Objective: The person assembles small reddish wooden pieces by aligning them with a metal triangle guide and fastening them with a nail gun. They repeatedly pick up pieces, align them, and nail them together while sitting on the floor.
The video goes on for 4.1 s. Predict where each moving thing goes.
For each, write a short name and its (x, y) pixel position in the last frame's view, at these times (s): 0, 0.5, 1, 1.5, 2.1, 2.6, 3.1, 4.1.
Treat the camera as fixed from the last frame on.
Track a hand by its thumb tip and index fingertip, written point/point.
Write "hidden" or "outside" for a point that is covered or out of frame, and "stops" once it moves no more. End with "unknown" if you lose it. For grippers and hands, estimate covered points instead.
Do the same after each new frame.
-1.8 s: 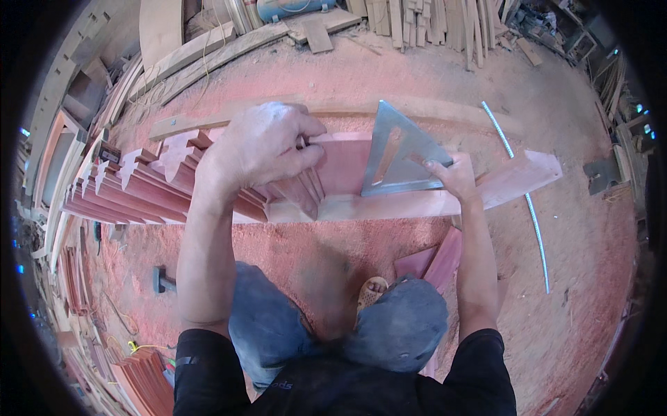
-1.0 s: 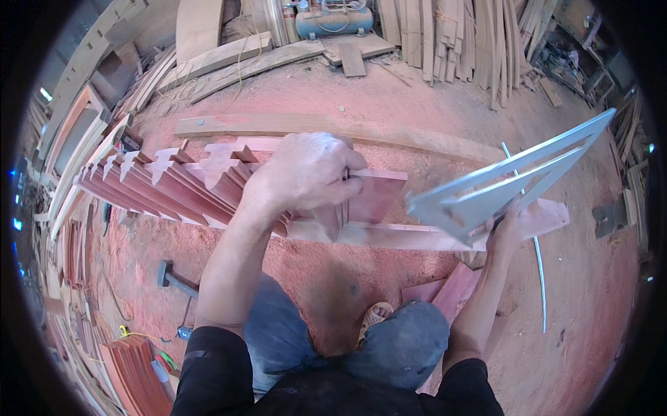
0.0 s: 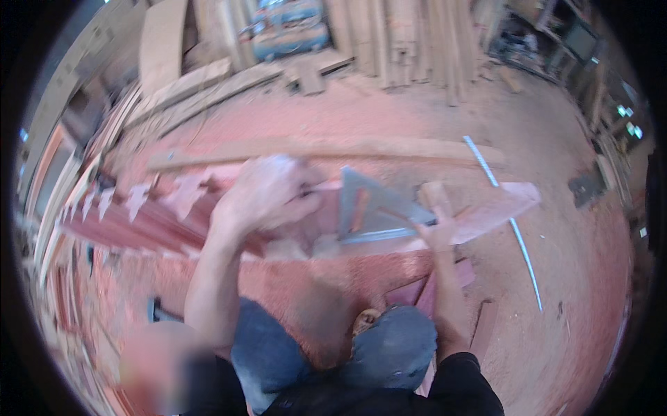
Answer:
metal triangle square: (375, 213) (433, 263) (513, 318) stops
reddish wooden slatted door frame assembly: (208, 220) (196, 231) (193, 233) (210, 224) (203, 221) (230, 217) (218, 204) (204, 202)
left hand: (316, 197)/(308, 188) (307, 200)/(309, 181) (322, 194)/(313, 179) (331, 184)/(324, 174) (318, 187)/(313, 179) (312, 152)/(306, 145) (325, 155)/(317, 153) (339, 155)/(331, 147)
right hand: (409, 219)/(427, 213) (444, 278)/(448, 280) (504, 312)/(492, 310) (451, 253)/(431, 254) (403, 236)/(375, 233) (396, 220)/(375, 222) (381, 229)/(383, 222) (386, 222)/(394, 206)

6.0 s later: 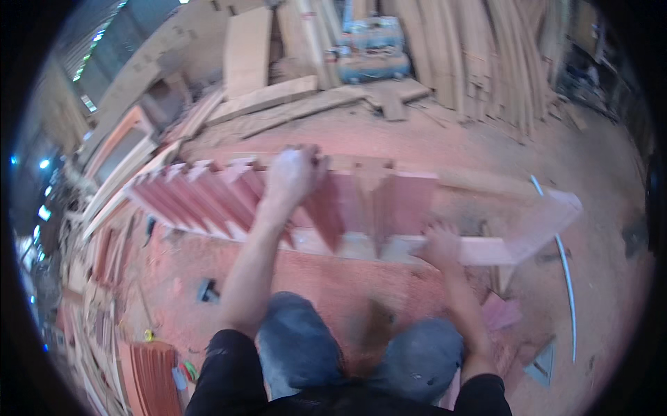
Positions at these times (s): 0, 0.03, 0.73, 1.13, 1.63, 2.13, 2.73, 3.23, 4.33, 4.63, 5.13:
reddish wooden slatted door frame assembly: (292, 213) (290, 212) (267, 201) (237, 154) (230, 154) (240, 132) (253, 113) (262, 166) (307, 204) (302, 203) (297, 204)
left hand: (328, 161)/(320, 157) (325, 161)/(318, 157) (338, 175)/(336, 168) (339, 200)/(339, 178) (341, 216)/(345, 193) (337, 223)/(338, 206) (280, 174)/(281, 158) (303, 147)/(299, 137) (335, 166)/(330, 169) (338, 169)/(332, 174) (333, 164)/(331, 165)
right hand: (420, 250)/(428, 235) (418, 251)/(426, 234) (403, 342)/(405, 326) (410, 351)/(416, 338) (350, 390)/(367, 383) (296, 324)/(309, 332) (371, 287)/(350, 291) (362, 276)/(345, 278) (334, 281)/(321, 278) (325, 285)/(312, 282) (330, 285)/(318, 282)

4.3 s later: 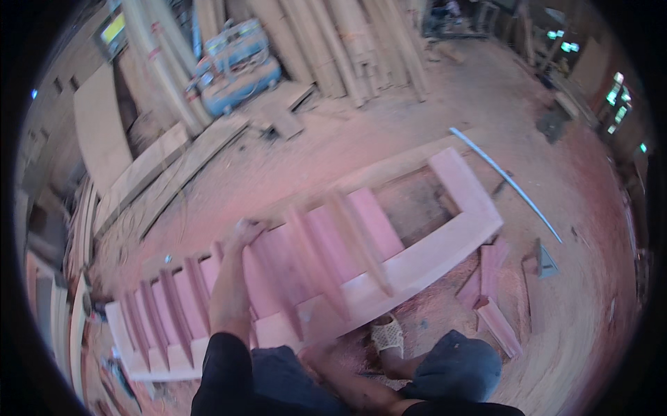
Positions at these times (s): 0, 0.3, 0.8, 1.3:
reddish wooden slatted door frame assembly: (273, 286) (267, 288) (263, 293) (238, 295)
left hand: (266, 223)/(260, 229) (271, 225)/(266, 233) (266, 224)/(261, 225) outside
right hand: (348, 332)/(330, 336) (340, 339)/(322, 344) (341, 335)/(324, 339) (366, 348)/(355, 358)

